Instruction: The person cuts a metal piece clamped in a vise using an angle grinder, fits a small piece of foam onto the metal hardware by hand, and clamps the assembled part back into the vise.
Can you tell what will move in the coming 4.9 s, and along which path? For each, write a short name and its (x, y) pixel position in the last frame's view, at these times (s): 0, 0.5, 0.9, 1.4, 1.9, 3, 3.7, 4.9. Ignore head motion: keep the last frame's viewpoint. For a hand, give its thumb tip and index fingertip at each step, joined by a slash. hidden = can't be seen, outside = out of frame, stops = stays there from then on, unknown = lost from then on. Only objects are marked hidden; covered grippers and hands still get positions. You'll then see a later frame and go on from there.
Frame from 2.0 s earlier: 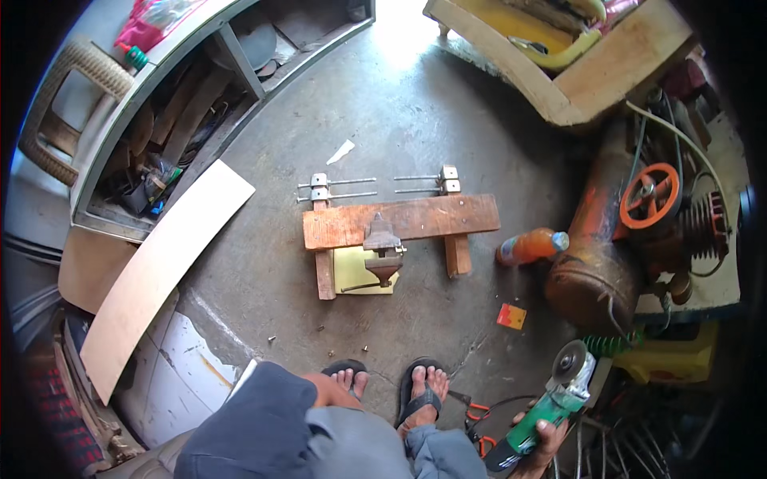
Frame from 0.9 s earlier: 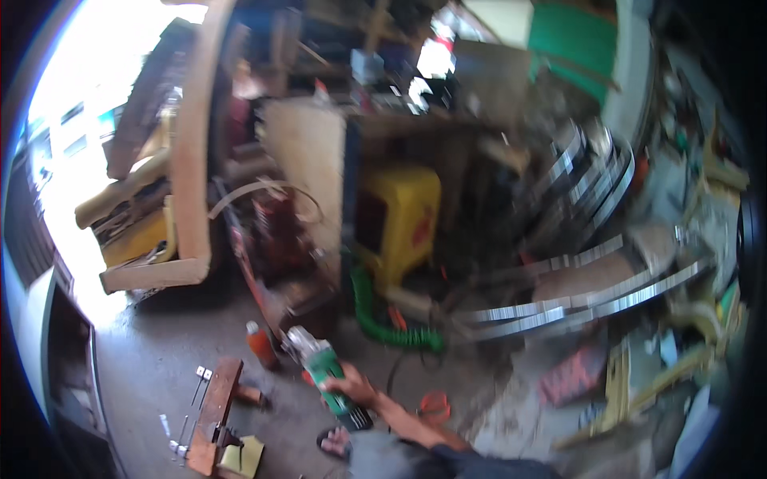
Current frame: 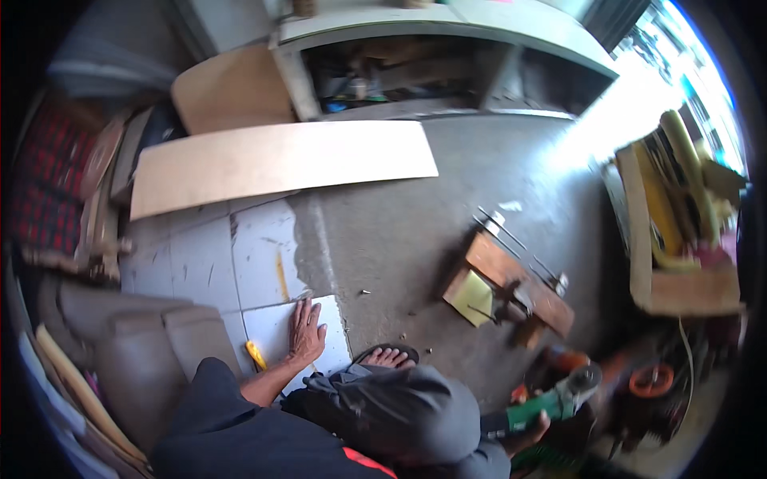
green angle grinder: (539, 408) (542, 379) (528, 386) (520, 387) (520, 382) (506, 369) stops
yellow-handled screwdriver: (258, 358) (251, 358) (291, 306) (480, 278) (480, 280) (482, 275) stops
left hand: (322, 325)/(314, 303) (268, 372)/(255, 356) (289, 311)/(285, 304) (469, 279)/(470, 266) (470, 282)/(469, 271) (476, 274)/(466, 269) stops
right hand: (548, 411)/(541, 388) (544, 387)/(538, 364) (533, 391)/(521, 371) (524, 393)/(514, 374) (520, 389)/(511, 372) (506, 372)/(502, 359) stops

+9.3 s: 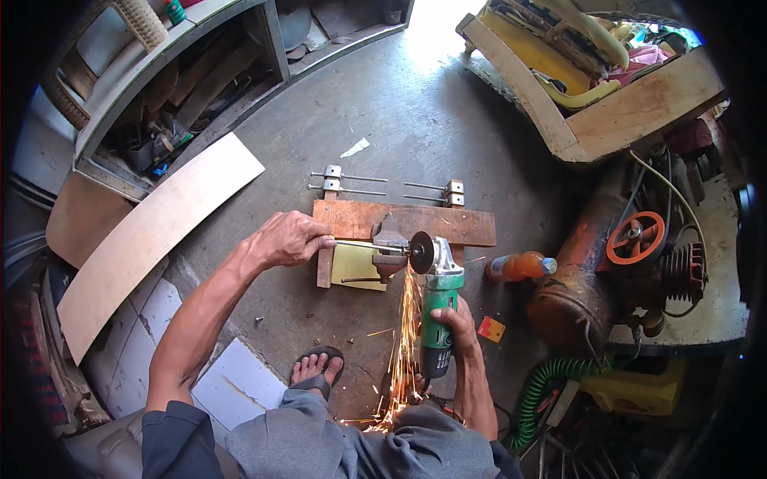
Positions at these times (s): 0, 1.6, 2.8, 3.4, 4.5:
green angle grinder: (439, 307) (441, 316) (435, 305) (436, 304) (448, 320)
right hand: (438, 314)/(429, 300) (440, 325)/(429, 310) (428, 318)/(446, 289) (428, 320)/(445, 291) (438, 334)/(451, 311)

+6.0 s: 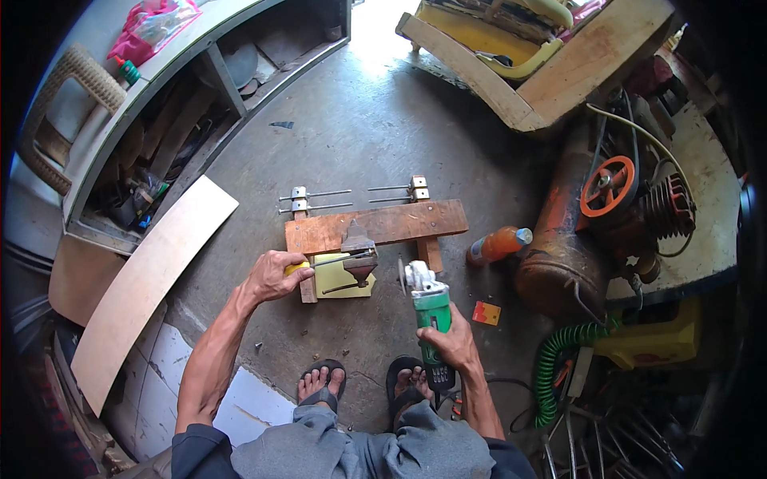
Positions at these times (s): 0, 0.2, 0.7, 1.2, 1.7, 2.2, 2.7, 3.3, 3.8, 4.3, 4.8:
green angle grinder: (431, 317) (421, 307) (425, 306) (425, 304) (445, 324) (452, 330) (457, 335) (459, 336) (466, 341) (463, 340) (470, 335)
yellow-handled screwdriver: (306, 266) (307, 267) (310, 267) (309, 268) (298, 282) (302, 252) (321, 243) (317, 251) (295, 317) (267, 358) (267, 358)
left hand: (311, 274)/(301, 271) (311, 273)/(302, 269) (310, 273)/(301, 268) (309, 275)/(300, 270) (303, 286)/(293, 285) (305, 249)/(309, 244) (341, 239)/(331, 227) (339, 243)/(330, 231) (301, 311)/(304, 307) (341, 304)/(331, 281) (367, 285)/(356, 278)
right hand: (424, 331)/(433, 309) (414, 322)/(427, 293) (419, 318)/(428, 288) (418, 317)/(426, 285) (435, 337)/(441, 317) (443, 339)/(449, 321) (448, 346)/(454, 326) (450, 346)/(456, 326) (459, 344)/(464, 323) (460, 347)/(459, 330) (464, 345)/(460, 332)

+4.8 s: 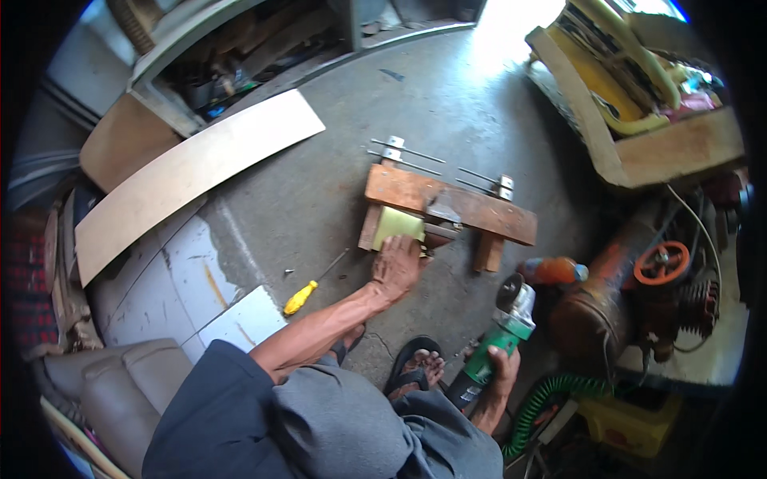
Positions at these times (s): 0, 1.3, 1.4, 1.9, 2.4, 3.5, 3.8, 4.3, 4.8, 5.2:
green angle grinder: (500, 341) (479, 330) (478, 331) (472, 334) (481, 357) (482, 354) (483, 354) (482, 354) (490, 347) (490, 347)
small metal bolt fitting: (289, 272) (289, 272) (289, 272) (289, 272) (289, 272) (288, 273) (294, 270) (290, 275) (418, 276) (415, 278)
left hand: (423, 255)/(414, 244) (429, 383)/(449, 376) (428, 381)/(449, 375) (449, 380)/(431, 364) (343, 280)/(344, 271) (284, 269)/(282, 263) (295, 273)/(294, 268) (287, 280)/(288, 275) (408, 271)/(412, 267) (402, 276)/(408, 273)
right hand: (494, 348)/(490, 335) (492, 330)/(478, 313) (492, 329)/(478, 312) (480, 332)/(469, 320) (479, 356)/(475, 346) (483, 349)/(486, 344) (485, 351)/(494, 349) (490, 359)/(502, 357) (415, 286)/(422, 267) (418, 288)/(421, 275)

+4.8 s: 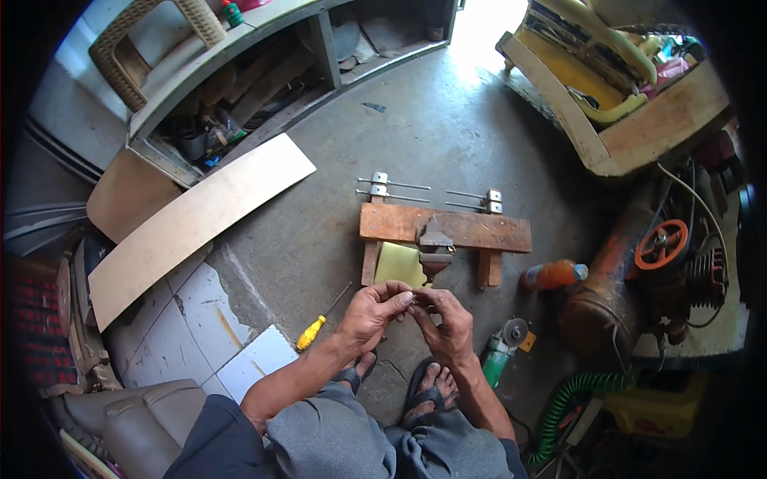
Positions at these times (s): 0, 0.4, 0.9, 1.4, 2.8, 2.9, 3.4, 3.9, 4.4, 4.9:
left hand: (405, 296)/(409, 291) (401, 301)/(407, 297) (389, 297)/(399, 289) (389, 300)/(398, 298) (387, 298)/(394, 293) (384, 295)/(392, 291) (388, 298)/(396, 294) (391, 304)/(400, 298) stops
right hand: (413, 309)/(418, 290) (417, 310)/(419, 298) (417, 309)/(419, 296) (412, 315)/(413, 301) (407, 308)/(405, 303) (413, 311)/(415, 302) (420, 307)/(420, 305) (416, 310)/(416, 299) (411, 316)/(412, 303) (414, 313)/(411, 304)

